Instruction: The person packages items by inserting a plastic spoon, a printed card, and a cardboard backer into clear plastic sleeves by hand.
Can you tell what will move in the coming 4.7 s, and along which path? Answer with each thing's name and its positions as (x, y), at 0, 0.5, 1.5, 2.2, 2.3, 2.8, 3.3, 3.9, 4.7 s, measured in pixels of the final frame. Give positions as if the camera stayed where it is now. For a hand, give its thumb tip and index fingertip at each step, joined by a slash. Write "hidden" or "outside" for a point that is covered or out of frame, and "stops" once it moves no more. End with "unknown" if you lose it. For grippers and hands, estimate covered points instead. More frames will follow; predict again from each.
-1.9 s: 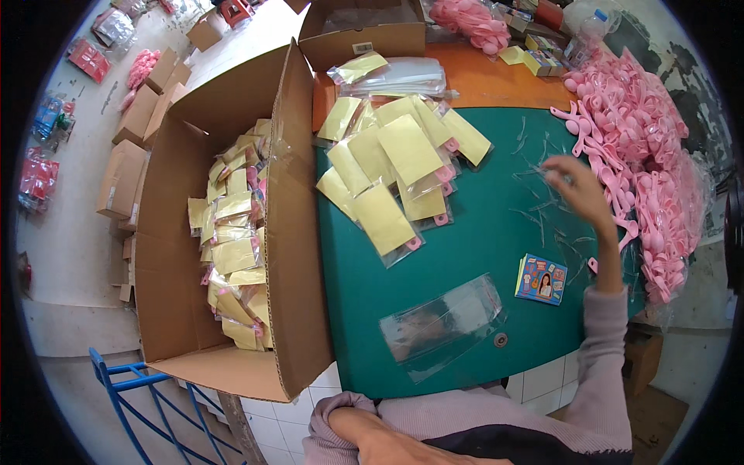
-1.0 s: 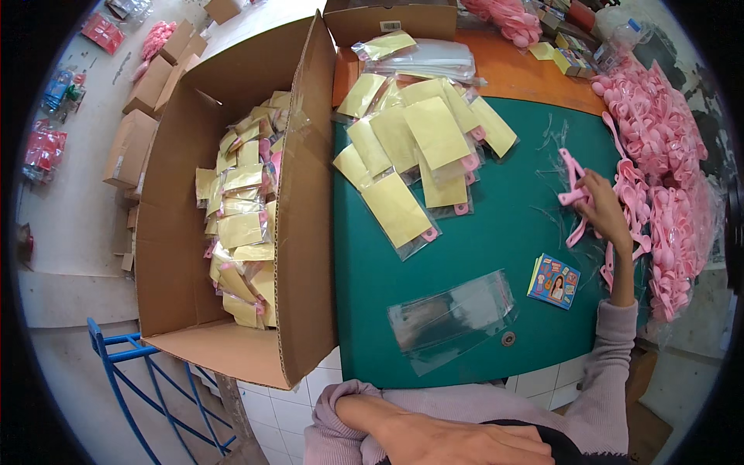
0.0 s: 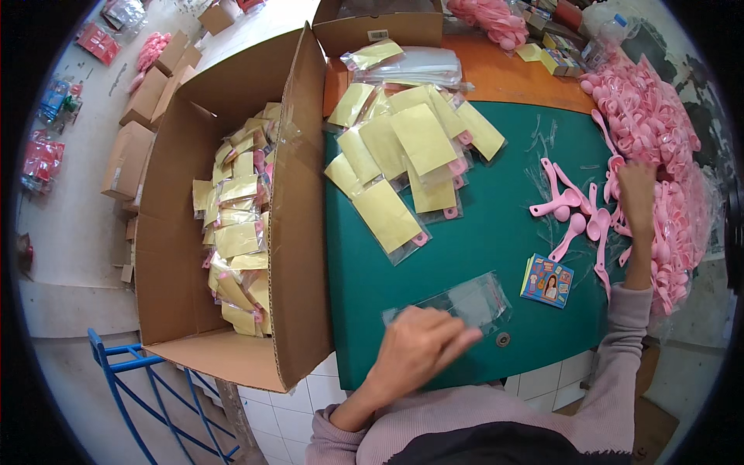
pink plastic spoon: (555, 205) (551, 203) (502, 295) (495, 311) (489, 313) (485, 330) (413, 369) (408, 372) (448, 345)
clear plastic sleeve: (453, 306) (446, 311) (452, 323) (446, 339) (440, 343) (465, 341) (412, 365) (404, 372) (448, 333)
printed card with yellow back: (548, 281) (548, 281) (548, 281) (548, 281) (548, 281) (548, 281) (548, 281) (548, 281) (536, 300)
left hand: (471, 338)/(451, 341) (458, 315)/(464, 291) (447, 316)/(442, 298) (454, 323)/(451, 310) (459, 324)/(457, 307) (469, 324)/(479, 314) (420, 368)/(450, 352) (370, 354)/(408, 348) (449, 316)/(464, 316)
right hand: (616, 177)/(610, 166) (547, 212)/(539, 199) (549, 271)/(556, 265) (534, 283)/(542, 274) (522, 286)/(532, 278) (514, 301)/(519, 298) (639, 214)/(638, 208) (596, 276)/(600, 252) (560, 287)/(560, 271)

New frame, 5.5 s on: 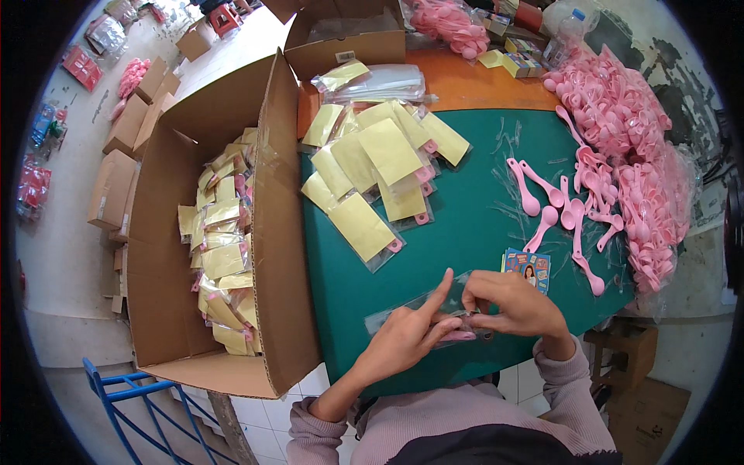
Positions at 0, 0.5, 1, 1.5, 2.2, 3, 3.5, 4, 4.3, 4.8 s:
pink plastic spoon: (456, 335) (449, 330) (441, 322) (440, 317) (437, 335) (457, 322) (445, 295) (446, 303) (446, 307) (447, 314)
clear plastic sleeve: (453, 327) (449, 321) (445, 315) (444, 310) (427, 313) (456, 293) (442, 277) (441, 275) (438, 284) (444, 295)
printed card with yellow back: (463, 317) (446, 315) (431, 309) (430, 303) (422, 299) (459, 279) (443, 261) (443, 263) (439, 275) (445, 277)
left hand: (457, 322)/(447, 267) (427, 332)/(412, 277) (418, 323)/(409, 277) (420, 318)/(402, 265) (410, 301)/(422, 281) (443, 343)/(436, 314) (426, 334)/(440, 324) (393, 325)/(433, 327) (409, 321)/(432, 337) (417, 330)/(435, 336)
right hand: (468, 321)/(470, 308) (473, 315)/(477, 306) (487, 322)/(481, 307) (487, 327)/(475, 305) (468, 363)/(450, 328) (467, 281)/(482, 241) (465, 259)/(478, 223) (423, 339)/(429, 328) (424, 350)/(432, 343) (610, 233)/(611, 220)

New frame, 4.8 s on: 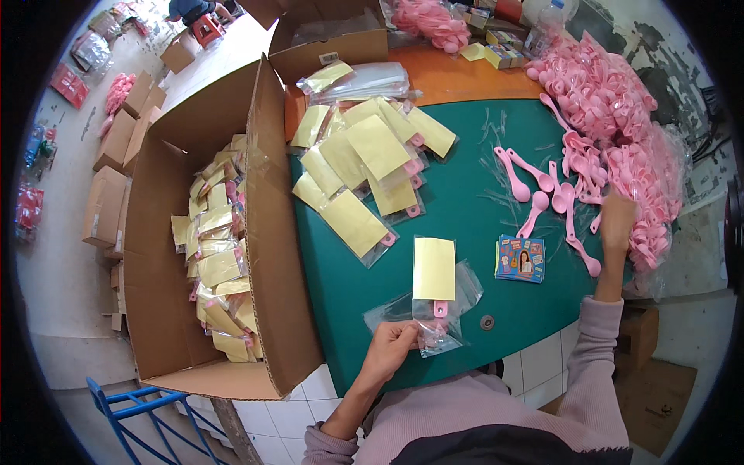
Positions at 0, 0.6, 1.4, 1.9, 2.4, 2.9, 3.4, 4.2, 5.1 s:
pink plastic spoon: (441, 306) (442, 314) (441, 321) (392, 212) stops
pink plastic spoon: (532, 214) (532, 214) (532, 214) (526, 215) (574, 191) (484, 290) (487, 273) (479, 287) (451, 309)
clear plastic sleeve: (435, 286) (430, 293) (426, 291) (365, 195) stops
printed card with yellow back: (434, 269) (426, 281) (425, 286) (361, 192) stops
clear plastic sleeve: (407, 308) (407, 308) (407, 308) (407, 308) (425, 308) (432, 313) (435, 318) (434, 329) (440, 317)
left hand: (412, 324)/(431, 329) (423, 341)/(421, 337) (419, 335)/(413, 327) (391, 276)/(372, 233) (429, 300)/(430, 282) (426, 299)/(423, 290) (427, 308)/(417, 286) (435, 313)/(431, 288) (430, 318)/(441, 306)
right hand: (597, 213)/(597, 200) (460, 329)/(461, 319) (457, 317)/(458, 307) (526, 240)/(516, 224) (574, 193)/(565, 182) (505, 278)/(504, 269) (519, 260)/(526, 244) (506, 272)/(523, 260) (575, 201)/(569, 193)

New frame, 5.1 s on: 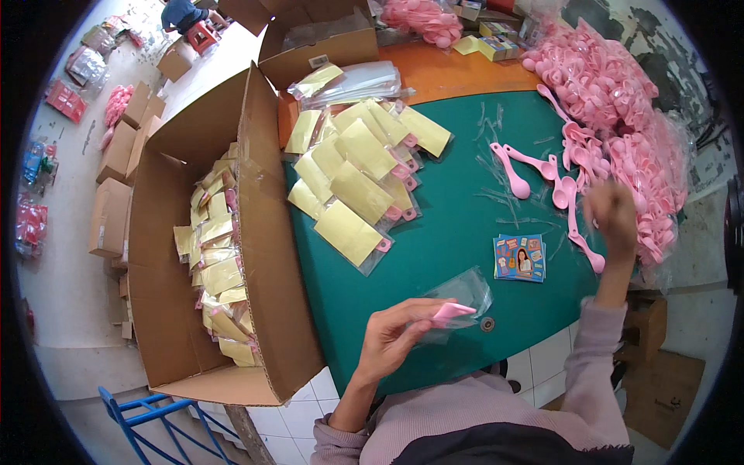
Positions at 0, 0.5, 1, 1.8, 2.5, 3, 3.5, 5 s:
pink plastic spoon: (452, 312) (420, 330) (434, 323) (453, 328) (451, 289) (437, 293) (439, 301) (441, 328)
clear plastic sleeve: (442, 320) (408, 335) (440, 319) (459, 319) (432, 279) (425, 277) (425, 283) (428, 306)
printed card with yellow back: (520, 257) (518, 258) (474, 293) (455, 314) (423, 262) (418, 262) (420, 270) (425, 295)
left hand: (431, 320)/(443, 308) (371, 342)/(393, 313) (436, 304)/(439, 294) (444, 339)/(434, 288) (410, 324)/(396, 288) (408, 338)/(395, 307) (426, 327)/(402, 294) (425, 347)/(422, 340)
right hand: (583, 197)/(577, 189) (540, 259)/(541, 229) (513, 281)/(508, 262) (475, 312)/(485, 301) (462, 317)/(463, 285) (434, 346)/(433, 333) (454, 348)/(455, 337) (460, 333)/(460, 325)

